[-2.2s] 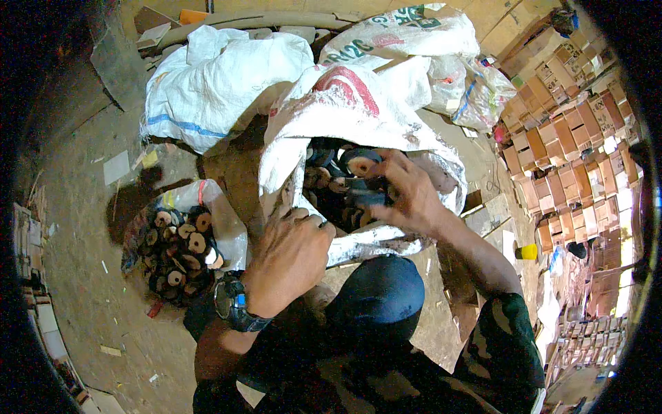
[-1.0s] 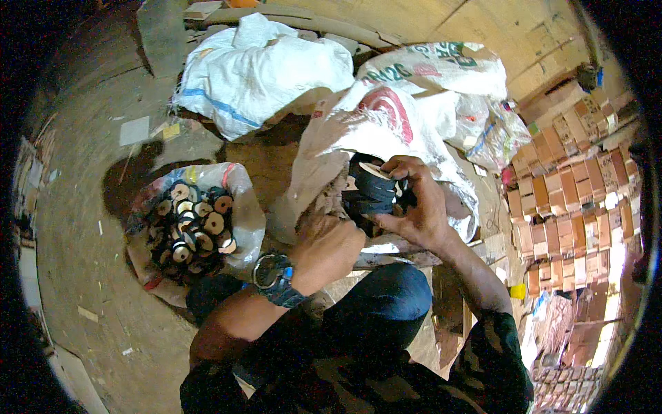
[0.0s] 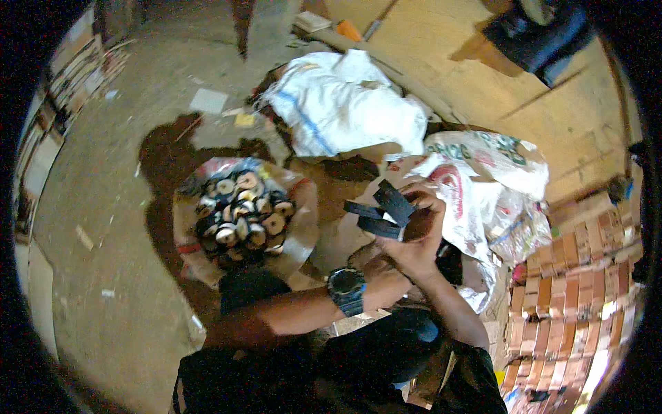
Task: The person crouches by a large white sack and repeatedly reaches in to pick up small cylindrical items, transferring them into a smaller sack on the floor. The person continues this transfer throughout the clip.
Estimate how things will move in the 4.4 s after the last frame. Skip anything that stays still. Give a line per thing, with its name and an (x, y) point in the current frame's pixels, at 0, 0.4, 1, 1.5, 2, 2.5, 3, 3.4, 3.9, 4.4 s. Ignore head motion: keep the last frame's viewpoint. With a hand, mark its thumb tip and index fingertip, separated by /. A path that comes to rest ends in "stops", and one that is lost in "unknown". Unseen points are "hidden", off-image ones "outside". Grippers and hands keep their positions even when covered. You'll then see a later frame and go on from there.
large white woven sack with red logo: (440, 223) (424, 220) (424, 240) (433, 238) (432, 238) (425, 237) (434, 239) (439, 239) (433, 245) (419, 242)
handful of black-rimmed wooden wheels: (382, 210) (258, 198) hidden hidden hidden hidden hidden hidden hidden hidden
handful of black-rimmed wooden wheels: hidden hidden hidden hidden hidden (422, 199) (446, 196) (449, 221) (344, 206) hidden
left hand: (402, 286)/(411, 282) (400, 291)/(403, 287) (385, 268)/(391, 257) (392, 256)/(392, 237) (396, 257)/(397, 238) (398, 253)/(398, 234) (412, 240)/(419, 209) (410, 241)/(414, 209) (417, 234)/(424, 211) (421, 227)/(414, 189)
right hand: (368, 237)/(410, 201) (269, 220)/(265, 178) (437, 260)/(438, 251) (422, 240)/(416, 227) (422, 246)/(423, 222) (418, 204)/(415, 198) (447, 198)/(446, 184) (445, 231)/(449, 207) (345, 216)/(337, 175) (421, 221)/(420, 200)

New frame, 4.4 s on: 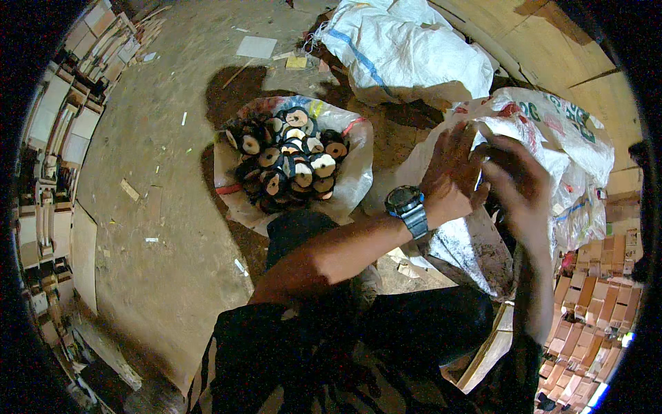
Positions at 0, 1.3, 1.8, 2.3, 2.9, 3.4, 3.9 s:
large white woven sack with red logo: (481, 202) (481, 174) (486, 191) (479, 192) (474, 165) (486, 184) (469, 183)
left hand: (485, 185)/(480, 140) (429, 74)/(430, 75) (498, 140)/(489, 125) (434, 62)/(416, 44) (413, 111)/(411, 91) (489, 140)/(485, 123) (443, 61)/(434, 72)
right hand: (488, 176)/(488, 151) (569, 171)/(559, 168) (531, 225)/(526, 229) (541, 261)/(536, 263) (549, 149)/(545, 149) (538, 221)/(533, 234) (519, 245)/(515, 237)

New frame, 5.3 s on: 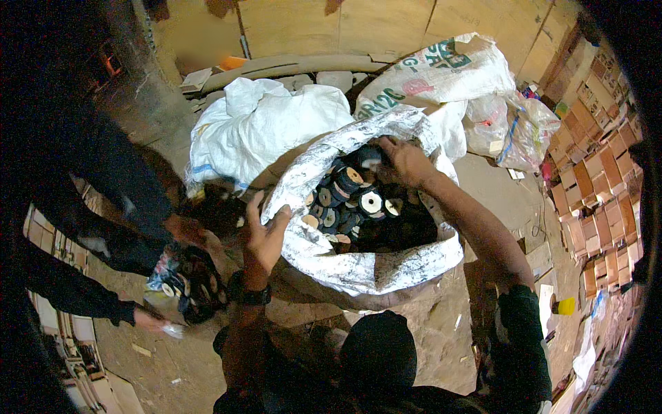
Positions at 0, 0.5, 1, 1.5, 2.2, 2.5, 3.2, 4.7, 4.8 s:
large white woven sack with red logo: (362, 207) (360, 214) (360, 214) (360, 214) (360, 214) (360, 214) (360, 214) (374, 218) (374, 218)
small clear plastic sack of wheels: (189, 282) (189, 282) (189, 282) (189, 282) (153, 264) (202, 285) (206, 283) (206, 294) (206, 294)
left hand: (283, 207)/(267, 195) (271, 208)/(246, 192) (139, 268)/(120, 257) (209, 272)/(190, 250) (193, 292)/(174, 278) (251, 319)/(234, 304) (269, 314)/(245, 299) (348, 272)/(342, 259) (348, 271)/(342, 258)
right hand: (375, 170)/(376, 143) (371, 170)/(375, 143) (368, 167)/(370, 140) (365, 164)/(371, 132) (360, 164)/(370, 135) (379, 187)/(372, 138) (378, 183)/(369, 154) (386, 227)/(388, 210) (387, 226)/(388, 210)

